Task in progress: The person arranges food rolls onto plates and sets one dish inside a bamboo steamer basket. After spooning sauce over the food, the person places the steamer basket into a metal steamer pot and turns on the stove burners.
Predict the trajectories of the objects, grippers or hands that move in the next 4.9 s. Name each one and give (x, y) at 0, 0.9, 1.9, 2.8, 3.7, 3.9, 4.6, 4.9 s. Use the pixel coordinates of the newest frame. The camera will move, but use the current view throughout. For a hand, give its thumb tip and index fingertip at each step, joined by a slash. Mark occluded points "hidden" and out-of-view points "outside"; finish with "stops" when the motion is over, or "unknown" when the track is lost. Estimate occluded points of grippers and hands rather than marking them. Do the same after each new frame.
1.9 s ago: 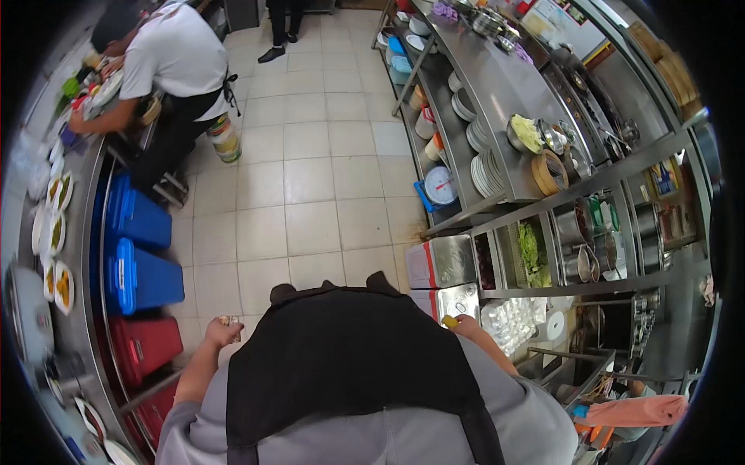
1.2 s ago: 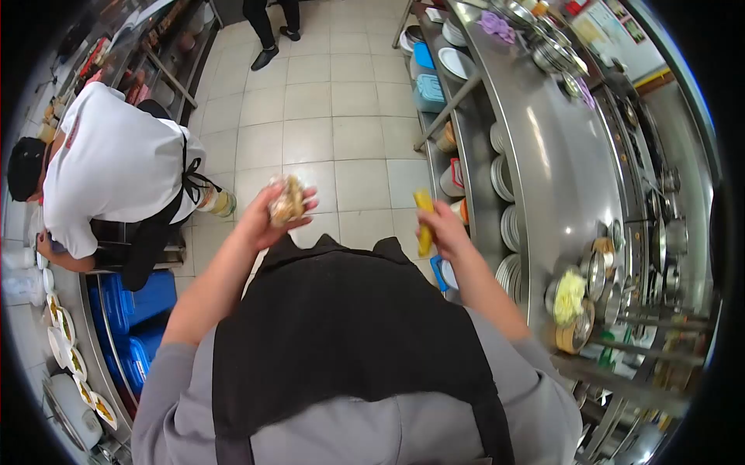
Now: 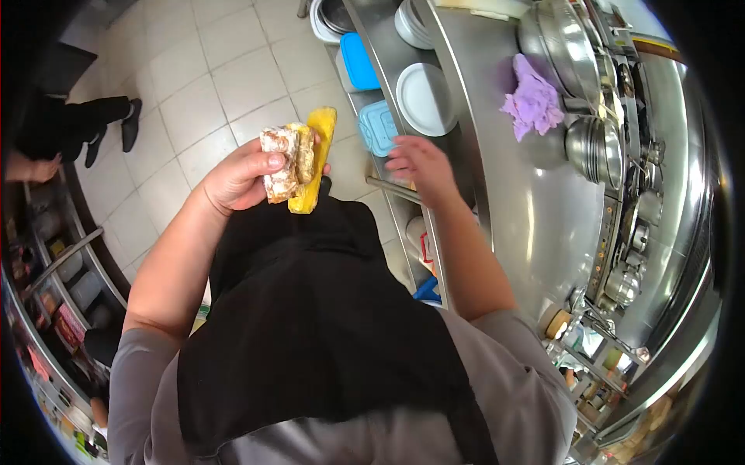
long yellow food roll: (314, 160) (277, 120) (276, 119) (284, 116) (440, 202) (462, 224) (471, 225) (471, 225)
pair of mottled meat rolls: (287, 163) (265, 104) (263, 102) (277, 102) (448, 199) (476, 221) (309, 132) (253, 121)
large white plate: hidden (518, 128) (520, 130) hidden (461, 230) (472, 227) stops
left hand: (278, 158)/(321, 141) (257, 101)/(276, 108) (255, 103)/(277, 109) (271, 98)/(289, 105) (457, 200)/(458, 207) (484, 222)/(481, 224) (313, 129)/(324, 136) (259, 119)/(263, 124)
right hand: (407, 147)/(398, 141) (506, 138)/(516, 138) (509, 133)/(516, 135) (419, 166)/(426, 162) (439, 256)/(442, 251) (443, 271)/(451, 265) (372, 243)/(375, 239) (382, 187)/(384, 187)

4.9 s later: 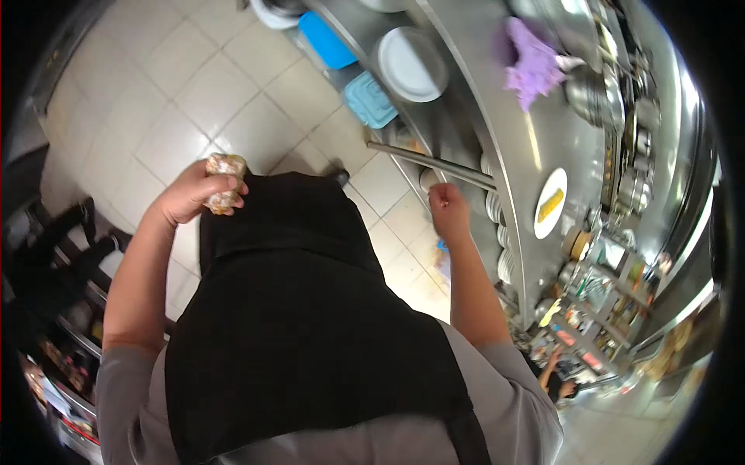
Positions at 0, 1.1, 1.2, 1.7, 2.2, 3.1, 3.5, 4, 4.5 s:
pair of mottled meat rolls: (225, 183) (227, 187) (229, 186) (231, 182) (259, 209) (554, 264) (575, 236) (580, 321) (575, 312)
small white dish: hidden (468, 41) (467, 41) (451, 63) (428, 286) (551, 256) stops
left hand: (235, 179)/(241, 174) (234, 185)/(233, 181) (236, 184)/(234, 180) (238, 183)/(239, 177) (273, 211)/(277, 195) (559, 279)/(543, 255) (578, 249)/(570, 224) (582, 333)/(576, 305) (575, 324)/(575, 294)
right hand: (433, 192)/(434, 190) (458, 54)/(463, 52) (458, 53)/(462, 52) (451, 74)/(455, 75) (434, 306)/(440, 301) (564, 292)/(568, 290) (647, 386)/(645, 385) (660, 372)/(659, 375) (659, 374)/(660, 374)

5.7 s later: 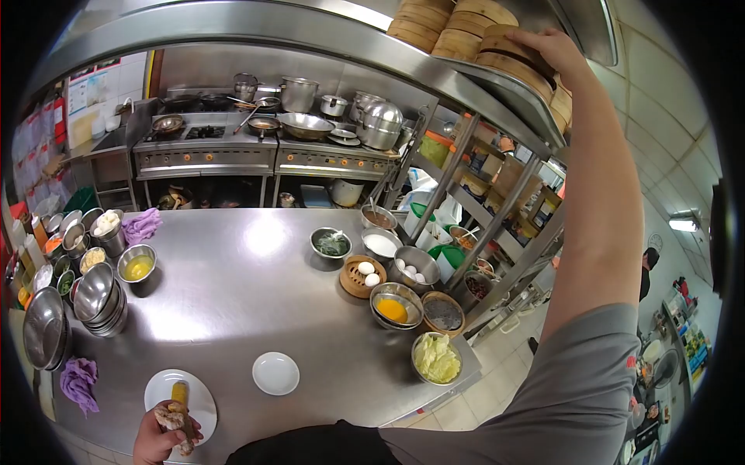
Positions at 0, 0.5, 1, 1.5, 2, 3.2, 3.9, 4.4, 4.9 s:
pair of mottled meat rolls: (175, 422) (176, 420) (177, 417) (207, 419) (363, 386) (292, 374) (292, 374) (308, 366) (371, 383)
small white dish: (276, 373) (276, 373) (276, 373) (276, 373) (276, 373) (273, 371) (285, 374) (301, 365) (362, 384)
bamboo steamer basket: (516, 51) (552, 37) (381, 362) (350, 386) stops
left hand: (181, 434)/(179, 407) (183, 433)/(181, 403) (183, 432)/(184, 401) (218, 430)/(213, 401) (355, 400)/(348, 379) (260, 349)/(256, 351) (291, 389)/(283, 347) (306, 387)/(301, 342) (359, 400)/(368, 358)
right hand: (511, 34)/(530, 44) (569, 11)/(572, 21) (394, 382)/(415, 342) (366, 396)/(373, 382) (385, 398)/(391, 388) (386, 376)/(385, 374) (417, 403)/(415, 402) (424, 412)/(425, 415) (427, 415)/(428, 418)

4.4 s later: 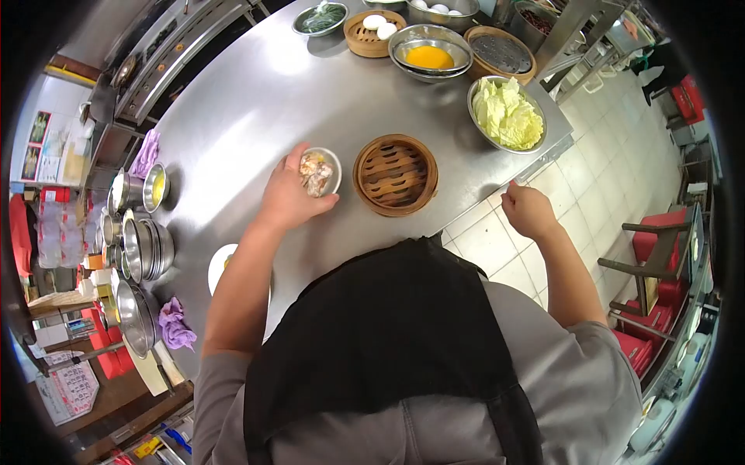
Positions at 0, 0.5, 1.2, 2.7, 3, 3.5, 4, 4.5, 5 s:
pair of mottled meat rolls: (315, 173) (405, 170) (400, 170) (396, 165) (392, 164) (393, 170) (430, 215) (572, 267) (647, 237)
small white dish: (318, 173) (403, 171) (396, 173) (396, 173) (396, 173) (393, 173) (426, 213) (553, 258) (630, 233)
bamboo steamer basket: (395, 174) (395, 174) (395, 174) (395, 174) (395, 174) (395, 175) (428, 216) (553, 258) (628, 234)
left hand: (332, 199)/(307, 144) (405, 196)/(399, 131) (386, 181)/(378, 158) (377, 190)/(366, 156) (375, 187)/(365, 151) (356, 171)/(356, 171) (393, 199)/(388, 186) (536, 245)/(530, 247) (626, 224)/(621, 228)
right hand: (506, 197)/(508, 200) (510, 201)/(512, 205) (491, 211)/(492, 203) (419, 175)/(415, 153) (420, 174)/(413, 150) (430, 174)/(434, 166) (457, 230)/(467, 210) (581, 278)/(581, 258) (658, 250)/(652, 241)

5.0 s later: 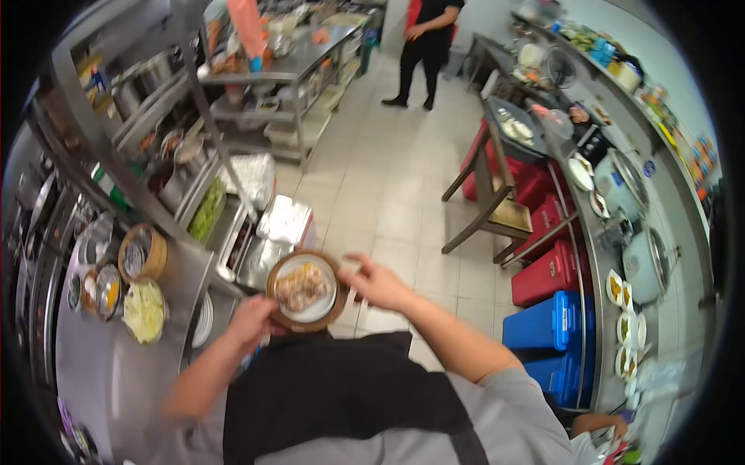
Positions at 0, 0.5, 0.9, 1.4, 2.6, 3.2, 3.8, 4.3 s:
pair of mottled meat rolls: (303, 287) (300, 160) (286, 121) (262, 105) (179, 121) (177, 121) (156, 110) (146, 108)
small white dish: (305, 291) (302, 163) (288, 123) (263, 108) (180, 124) (178, 123) (158, 113) (147, 110)
bamboo steamer basket: (307, 292) (304, 164) (289, 125) (264, 109) (180, 125) (179, 124) (159, 114) (149, 110)
left hand: (274, 300)/(284, 303) (280, 171)/(286, 175) (275, 128)/(280, 134) (261, 110)/(267, 116) (183, 116)/(181, 122) (181, 116)/(184, 119) (158, 104)/(157, 111) (146, 105)/(149, 109)
right hand: (343, 274)/(348, 262) (456, 234)/(464, 241) (446, 184)/(451, 193) (356, 81)/(355, 81) (210, 127)/(212, 127) (198, 116)/(199, 118) (168, 124)/(170, 128) (181, 117)/(184, 118)

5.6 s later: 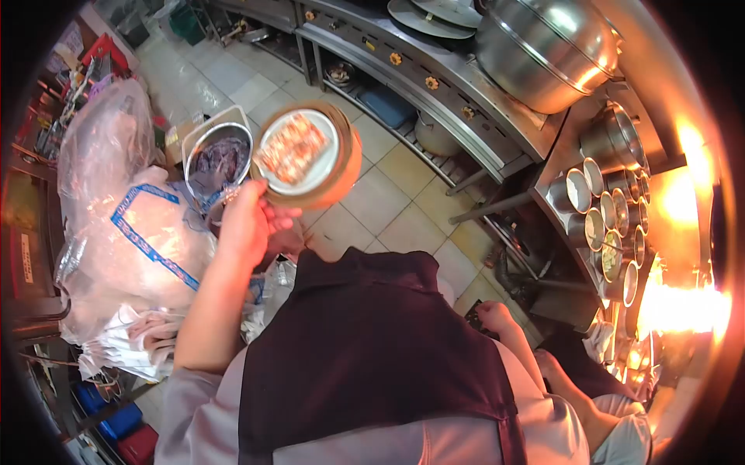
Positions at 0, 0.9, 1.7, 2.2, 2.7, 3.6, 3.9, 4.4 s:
pair of mottled meat rolls: (293, 148) (178, 83) (144, 95) (138, 100) (114, 128) (80, 137) stops
small white dish: (298, 151) (185, 88) (148, 98) (142, 103) (118, 132) (84, 141) stops
bamboo steamer basket: (305, 155) (193, 96) (153, 104) (148, 108) (123, 136) (89, 146) stops
left hand: (260, 181)/(280, 183) (200, 150)/(213, 150) (174, 143)/(185, 143) (164, 132)/(173, 137) (135, 181)/(142, 188) (139, 254)/(145, 257) (139, 255)/(145, 259) (141, 249)/(141, 255)
right hand: (478, 311)/(477, 310) (390, 124)/(390, 125) (231, 77)/(233, 83) (155, 109)/(160, 117) (127, 135)/(131, 140) (105, 192)/(107, 193) (101, 189)/(104, 192) (94, 186)/(95, 195)

